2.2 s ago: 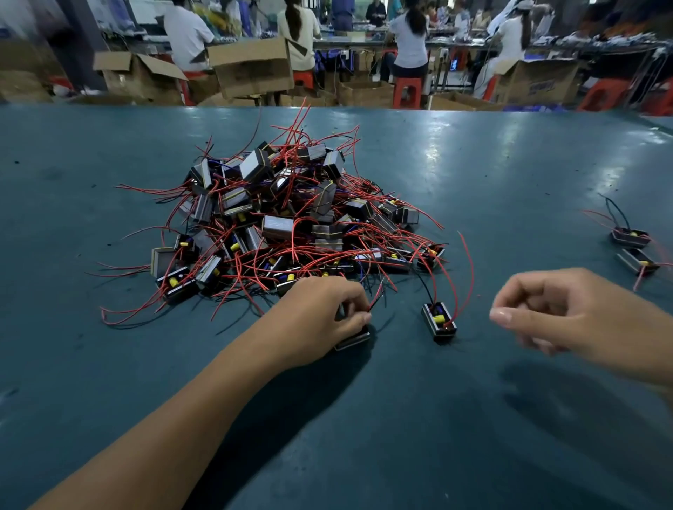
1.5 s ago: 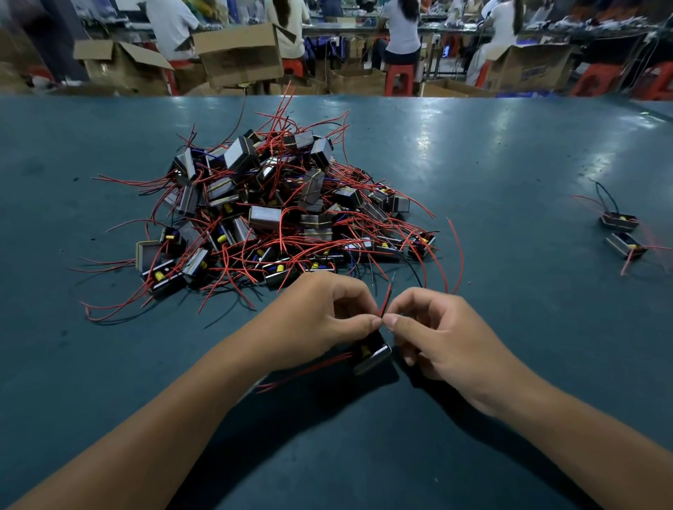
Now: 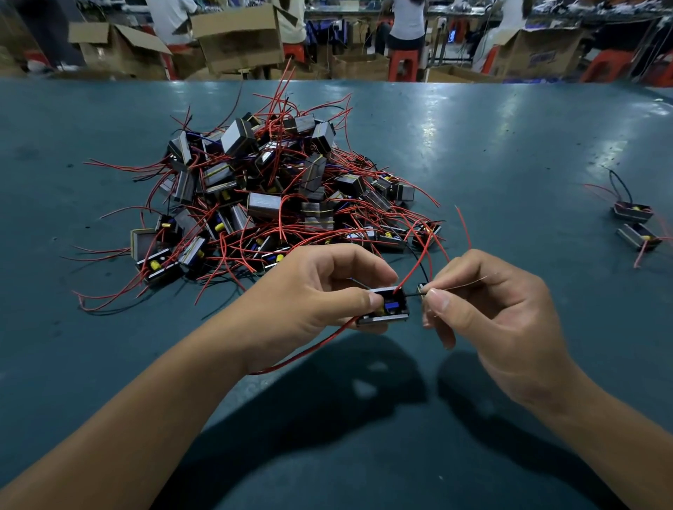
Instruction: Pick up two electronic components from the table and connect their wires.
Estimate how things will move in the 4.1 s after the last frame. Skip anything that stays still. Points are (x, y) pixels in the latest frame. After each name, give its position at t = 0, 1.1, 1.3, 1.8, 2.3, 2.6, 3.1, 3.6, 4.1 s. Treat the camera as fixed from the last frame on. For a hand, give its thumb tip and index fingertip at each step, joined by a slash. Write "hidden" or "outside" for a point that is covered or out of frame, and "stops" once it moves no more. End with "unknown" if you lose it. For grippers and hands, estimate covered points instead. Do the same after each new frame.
black electronic module with red and black wires: (384, 305) (342, 309) (343, 306) (339, 306) stops
black electronic module with red and black wires: (429, 297) (429, 297) (434, 300) (464, 323) (452, 322) (450, 324) (446, 318) (445, 312) (443, 310)
left hand: (377, 300)/(390, 286) (346, 294)/(348, 287) (345, 293)/(347, 284) (391, 309)/(390, 310) (429, 334)/(429, 304) (428, 315)/(427, 316) (425, 317)/(410, 322) (426, 333)/(422, 322) (395, 328)/(433, 334)
right hand: (434, 293)/(434, 299) (474, 255)/(490, 257) (426, 300)/(461, 283) (459, 302)/(451, 289) (453, 337)/(435, 271) (449, 335)/(429, 262) (442, 330)/(431, 252) (450, 321)/(440, 240) (450, 316)/(444, 233)

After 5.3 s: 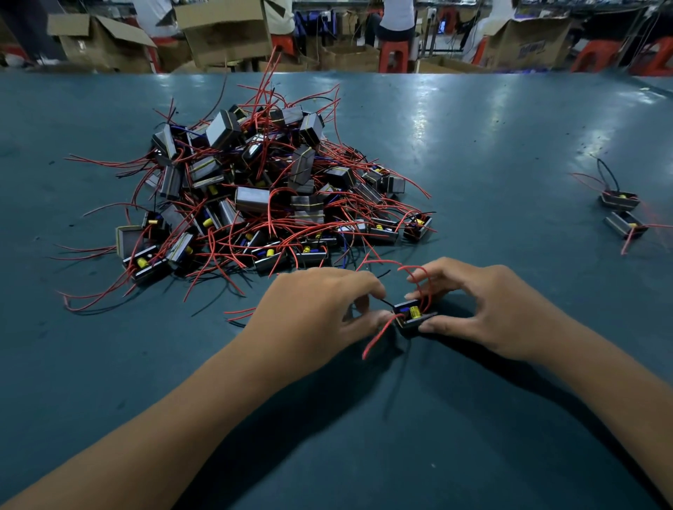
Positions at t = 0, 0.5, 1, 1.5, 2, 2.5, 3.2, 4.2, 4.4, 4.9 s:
black electronic module with red and black wires: (323, 297) (323, 297) (323, 297) (331, 306) (335, 312) (333, 311) (339, 310) (341, 315) (343, 315) (343, 310)
black electronic module with red and black wires: (413, 314) (415, 312) (405, 311) (424, 305) (432, 308) (438, 302) stops
left hand: (394, 310)/(385, 295) (315, 247)/(324, 242) (332, 275)/(336, 270) (349, 288)/(355, 284) (347, 292)/(351, 289) (343, 303)/(349, 296) (337, 307)/(371, 288) (348, 311)/(356, 282) (349, 313)/(358, 285) (378, 310)/(380, 285)
right hand: (419, 330)/(411, 281) (499, 234)/(522, 190) (403, 285)/(388, 272) (422, 276)/(401, 267) (408, 277)/(388, 268) (408, 282)/(388, 278) (394, 296)/(395, 277) (400, 299)/(411, 303) (400, 294)/(409, 298) (439, 343)/(407, 253)

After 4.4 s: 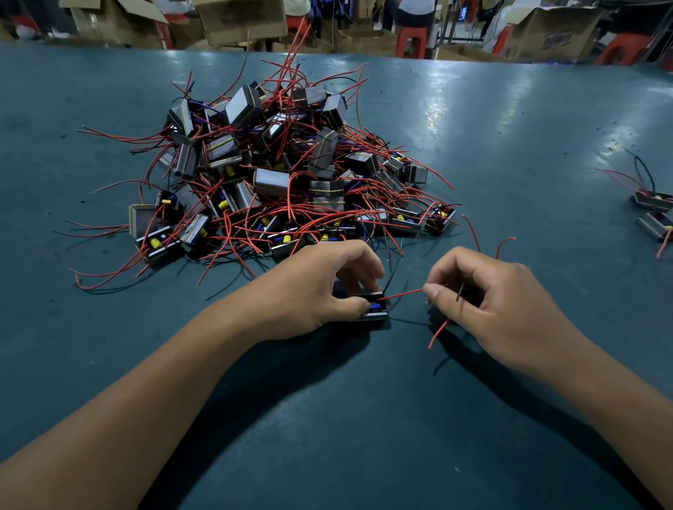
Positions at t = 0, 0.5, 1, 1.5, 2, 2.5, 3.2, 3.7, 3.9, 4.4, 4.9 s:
black electronic module with red and black wires: (468, 298) (468, 298) (479, 301) (480, 300) (489, 303) (489, 303) (487, 302) (500, 313) (513, 376) (506, 364) (496, 338)
left hand: (371, 306)/(381, 277) (403, 304)/(407, 279) (383, 298)/(400, 295) (395, 307)/(398, 290) (395, 311)/(409, 298) (402, 306)/(414, 295) (423, 294)/(421, 294) (403, 272)/(405, 284) (413, 286)/(430, 276) (301, 190)/(319, 183) (355, 275)/(352, 262)
right hand: (427, 288)/(437, 293) (473, 342)/(438, 246) (456, 282)/(442, 280) (454, 268)/(449, 241) (500, 273)/(503, 267) (446, 319)/(445, 312) (434, 299)/(442, 301) (447, 288)/(455, 300) (452, 287)/(457, 299) (472, 261)/(476, 274) (559, 208)/(548, 199)

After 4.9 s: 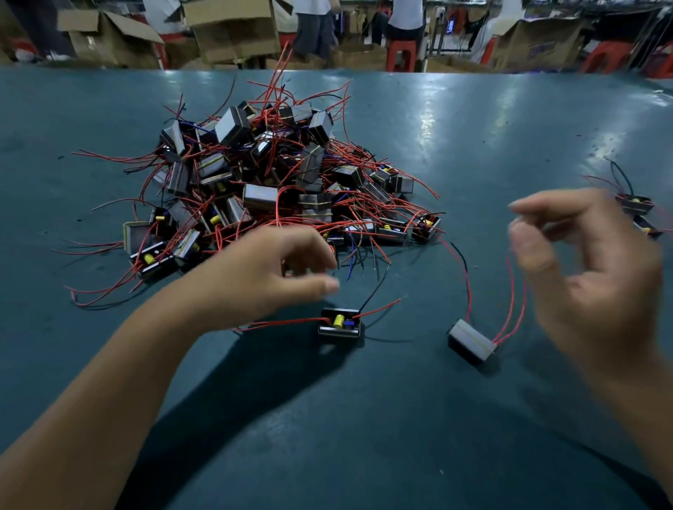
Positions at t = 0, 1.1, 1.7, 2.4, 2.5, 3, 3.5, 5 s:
black electronic module with red and black wires: (340, 324) (248, 296) (267, 302) (282, 297) stops
black electronic module with red and black wires: (472, 342) (474, 276) (487, 276) stops
black electronic module with red and black wires: (402, 185) (402, 185) (401, 183) (437, 90) (438, 78) (399, 307) (399, 311) (389, 309)
left hand: (340, 284)/(336, 273) (260, 305)/(248, 286) (286, 311)/(283, 288) (308, 300)/(305, 278) (315, 290)/(308, 275) (320, 273)/(316, 265) (320, 261)/(312, 255) (357, 274)/(355, 282)
right hand: (524, 217)/(515, 208) (442, 258)/(443, 260) (403, 195)/(396, 170) (407, 92)/(436, 96) (406, 79)/(439, 85) (375, 325)/(396, 300) (407, 275)/(411, 283) (405, 309)/(409, 313)

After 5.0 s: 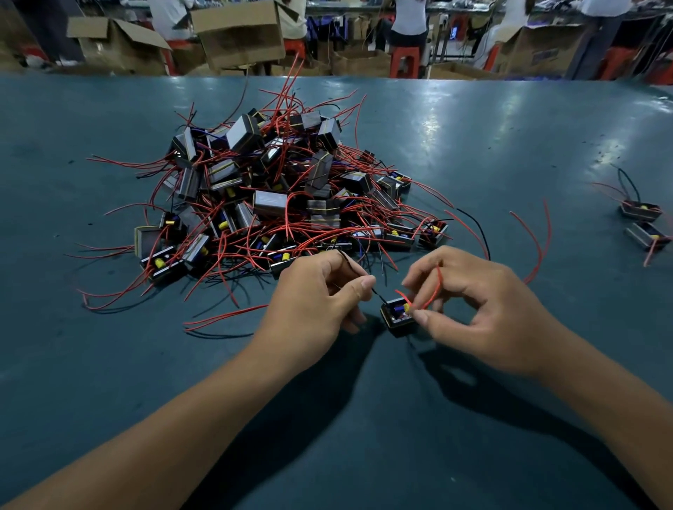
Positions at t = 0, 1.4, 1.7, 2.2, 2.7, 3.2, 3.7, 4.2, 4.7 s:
black electronic module with red and black wires: (400, 315) (392, 321) (391, 314) (391, 311) (395, 312) (403, 310) (403, 306) (410, 304) (412, 306)
left hand: (367, 280)/(365, 288) (431, 352)/(388, 300) (416, 325)/(389, 297) (411, 322)/(408, 318) (435, 329)/(395, 307) (393, 312)/(397, 294) (392, 298)/(385, 281) (380, 288)/(385, 284) (389, 283)/(371, 289)
right hand: (415, 316)/(419, 319) (400, 322)/(397, 290) (396, 309)/(392, 304) (402, 303)/(407, 303) (400, 311)/(418, 308) (399, 306)/(420, 303) (407, 295)/(426, 300) (402, 300)/(390, 288) (399, 326)/(396, 307)

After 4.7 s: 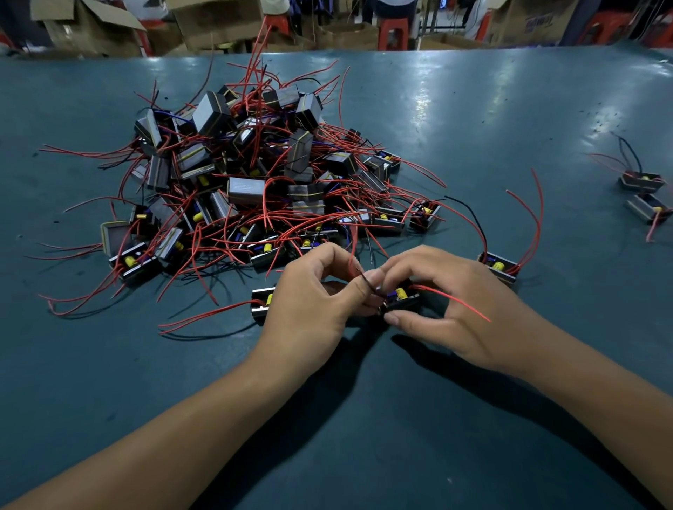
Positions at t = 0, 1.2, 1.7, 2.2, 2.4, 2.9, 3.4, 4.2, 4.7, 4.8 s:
black electronic module with red and black wires: (268, 304) (268, 304) (268, 304) (268, 304) (268, 304) (268, 304) (268, 304) (283, 306) stops
black electronic module with red and black wires: (400, 300) (394, 302) (388, 301) (380, 290) (380, 290) (380, 290) (385, 290) (388, 276) (389, 270) (388, 269)
left hand: (377, 272)/(359, 279) (338, 246)/(319, 260) (293, 220)/(283, 223) (281, 245)/(281, 245) (285, 269)/(291, 262) (348, 326)/(345, 324) (369, 303)/(356, 255) (321, 272)/(319, 267) (319, 265)/(320, 267) (320, 266)/(319, 267)
right hand: (389, 318)/(385, 297) (409, 315)/(393, 284) (411, 309)/(394, 282) (427, 297)/(398, 267) (422, 251)/(418, 228) (399, 272)/(394, 233) (352, 273)/(370, 269) (367, 247)/(371, 247) (353, 251)/(350, 258) (349, 256)/(345, 259)

